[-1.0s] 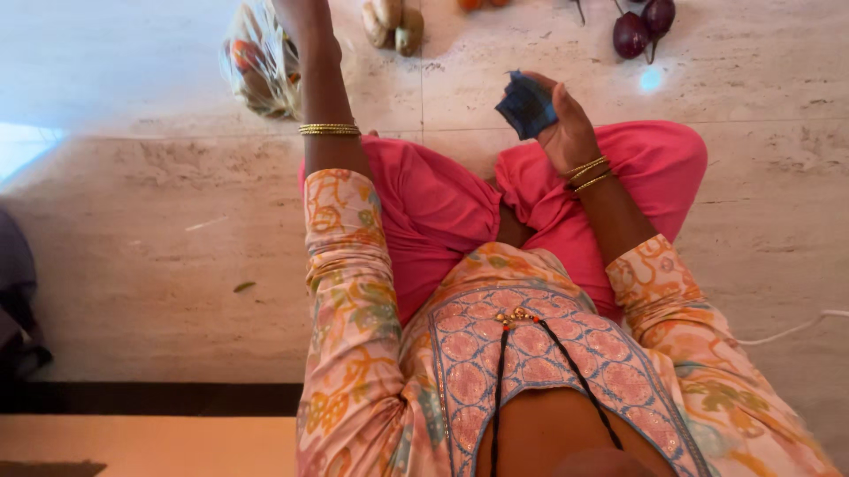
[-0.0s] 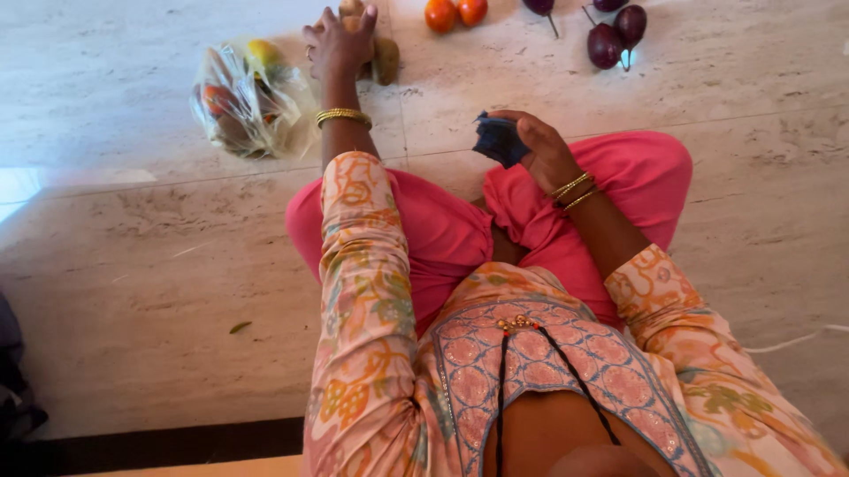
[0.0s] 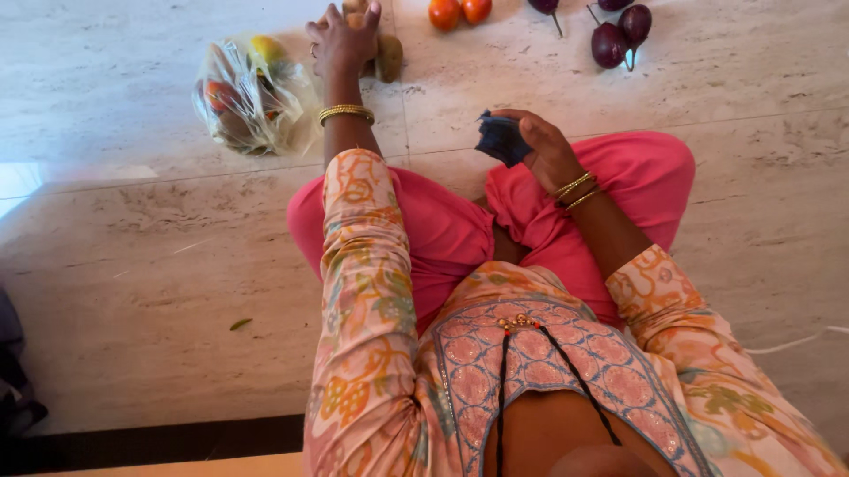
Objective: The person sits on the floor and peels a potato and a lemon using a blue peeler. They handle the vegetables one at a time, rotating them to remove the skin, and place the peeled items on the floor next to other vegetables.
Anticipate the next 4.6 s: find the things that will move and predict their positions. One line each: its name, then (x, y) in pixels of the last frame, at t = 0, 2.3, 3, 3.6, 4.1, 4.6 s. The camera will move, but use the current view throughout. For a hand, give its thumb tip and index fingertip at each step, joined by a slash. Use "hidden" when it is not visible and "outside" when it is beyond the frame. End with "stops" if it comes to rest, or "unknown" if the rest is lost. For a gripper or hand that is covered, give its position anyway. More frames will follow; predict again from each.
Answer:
yellow-green lemon: (265, 50) (265, 50) (265, 50) (265, 41) (264, 33) (361, 62)
left hand: (375, 7)/(325, 2) (223, 36)/(196, 44) (288, 73)/(292, 57) (254, 46)/(249, 31) (262, 44)/(240, 27) (308, 46)/(273, 44)
right hand: (525, 120)/(495, 115) (501, 133)/(487, 118) (507, 138)/(492, 124) (510, 142)/(495, 126) (510, 142)/(493, 127) (503, 139)/(487, 126)

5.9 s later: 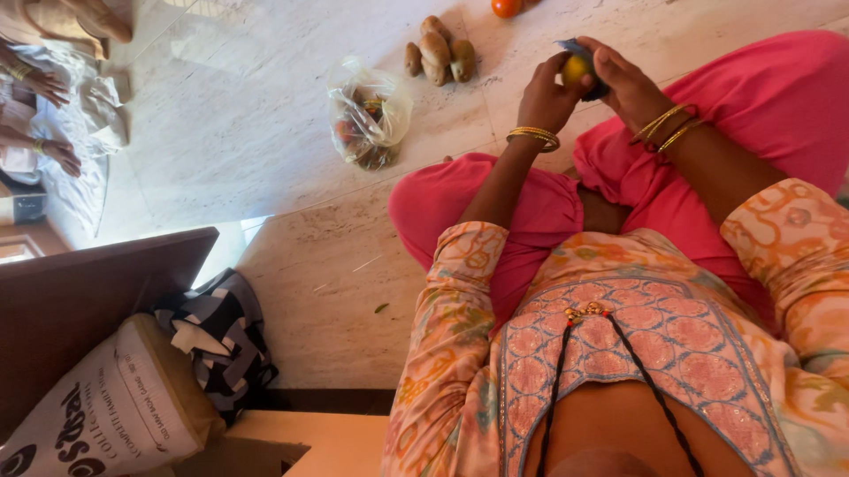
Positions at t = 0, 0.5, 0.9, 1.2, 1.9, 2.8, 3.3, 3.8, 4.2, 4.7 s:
blue cloth-like peeler: (589, 66) (577, 59) (585, 54) (586, 69) (592, 59) (567, 47) (577, 54) (597, 46) (577, 60) (566, 66)
yellow-green lemon: (577, 73) (567, 61) (586, 74) (568, 69) (573, 54) (569, 68) (559, 47) (586, 61) (556, 58) (542, 55)
left hand: (588, 78)/(566, 54) (577, 77)/(556, 42) (599, 87)/(577, 49) (580, 81)/(562, 54) (593, 67)/(559, 36) (583, 83)/(561, 44) (568, 58)/(546, 40) (590, 69)/(575, 39) (571, 54)/(557, 42) (555, 50)/(537, 40)
right hand: (602, 51)/(572, 44) (585, 66)/(581, 38) (610, 46)/(580, 41) (616, 44)/(572, 42) (625, 34)/(573, 31) (592, 58)/(573, 33) (601, 49)/(581, 25) (632, 30)/(591, 23) (601, 50)/(575, 30) (599, 49)/(562, 34)

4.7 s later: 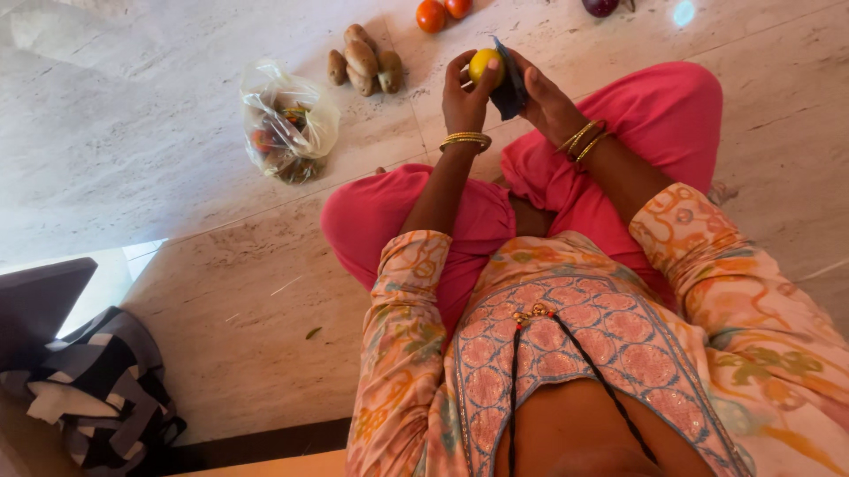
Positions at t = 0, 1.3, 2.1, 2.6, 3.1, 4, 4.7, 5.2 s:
blue cloth-like peeler: (507, 80) (536, 75) (521, 66) (526, 73) (533, 76) (528, 70) (509, 58) (523, 63)
yellow-green lemon: (486, 68) (519, 73) (521, 84) (509, 72) (513, 76) (516, 74) (516, 79) (505, 64)
left hand: (494, 63)/(476, 52) (525, 79)/(509, 61) (532, 83)/(513, 67) (522, 77)/(502, 57) (524, 68)/(501, 58) (530, 86)/(508, 57) (523, 75)/(505, 66) (520, 68)/(494, 50)
right hand: (538, 65)/(502, 48) (558, 57)/(524, 43) (547, 57)/(514, 51) (538, 68)/(518, 44) (547, 59)/(525, 45) (537, 60)/(521, 52) (538, 62)/(510, 51) (546, 56)/(515, 40)

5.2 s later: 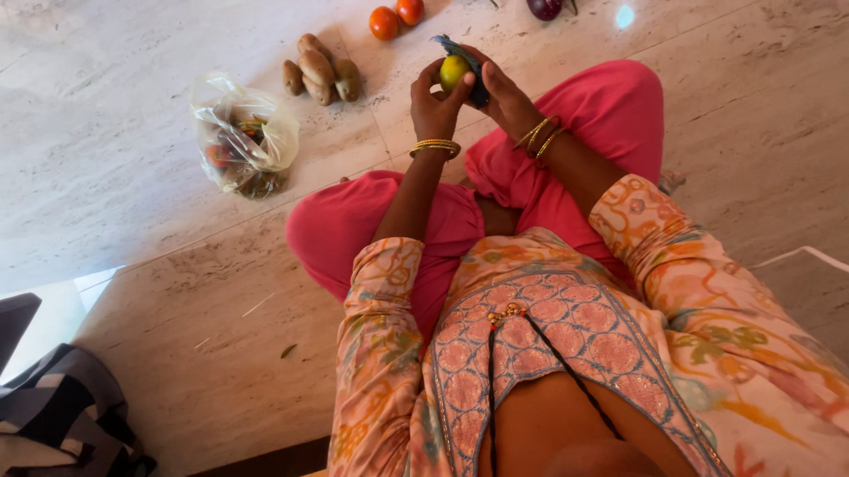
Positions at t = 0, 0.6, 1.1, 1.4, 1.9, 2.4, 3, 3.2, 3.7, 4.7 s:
blue cloth-like peeler: (470, 72) (468, 72) (473, 72) (478, 67) (473, 77) (475, 70) (481, 64) (483, 66) (490, 67) (497, 59)
left hand: (468, 76)/(442, 60) (448, 68)/(439, 65) (469, 80)/(442, 52) (481, 98)/(461, 57) (466, 96)/(443, 58) (473, 93)/(454, 51) (480, 92)/(467, 50) (471, 86)/(453, 46) stops
right hand: (491, 63)/(461, 50) (501, 52)/(459, 50) (500, 52)/(460, 59) (509, 49)/(467, 48) (497, 56)/(461, 56) (497, 49)/(462, 59) (506, 45)/(470, 56) (504, 45)/(466, 55) (513, 44)/(476, 50) (510, 48)/(499, 37)

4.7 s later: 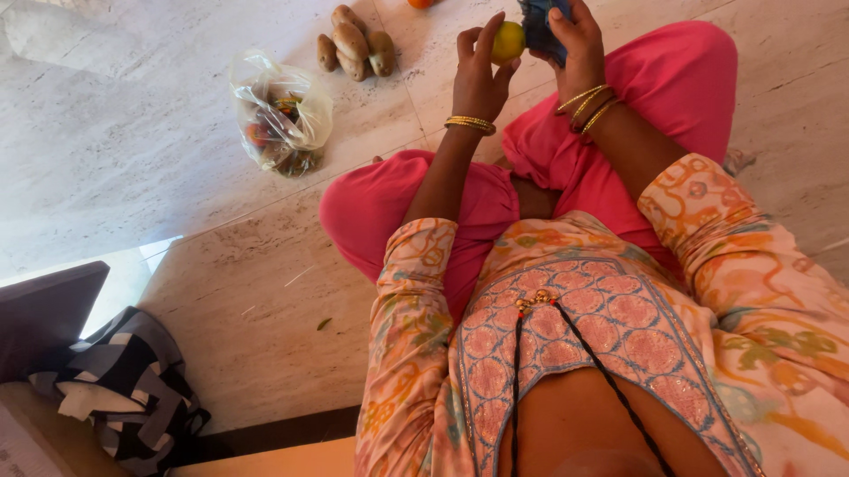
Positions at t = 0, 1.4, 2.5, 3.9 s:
blue cloth-like peeler: (544, 27) (544, 45) (527, 33) (523, 36)
yellow-green lemon: (505, 41) (527, 53) (510, 45) (504, 44)
left hand: (516, 60)/(500, 15) (531, 60)/(518, 32) (517, 34)/(495, 30) (502, 27)/(498, 28)
right hand: (558, 14)/(547, 1) (545, 25)/(535, 29) (535, 29)/(532, 12) (531, 33)/(521, 14)

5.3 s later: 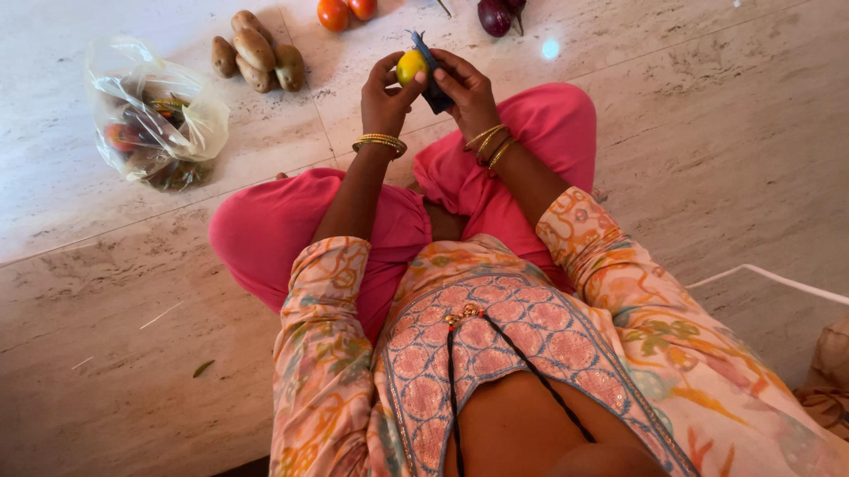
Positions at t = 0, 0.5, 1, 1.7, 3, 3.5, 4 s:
yellow-green lemon: (413, 69) (413, 77) (424, 84) (425, 84) (413, 79) (424, 85) (417, 68)
left hand: (421, 75)/(401, 55) (415, 66)/(393, 59) (441, 92)/(416, 59) (435, 88)/(420, 65) (409, 66)/(400, 64) (430, 77)/(413, 66) (426, 76)/(406, 55)

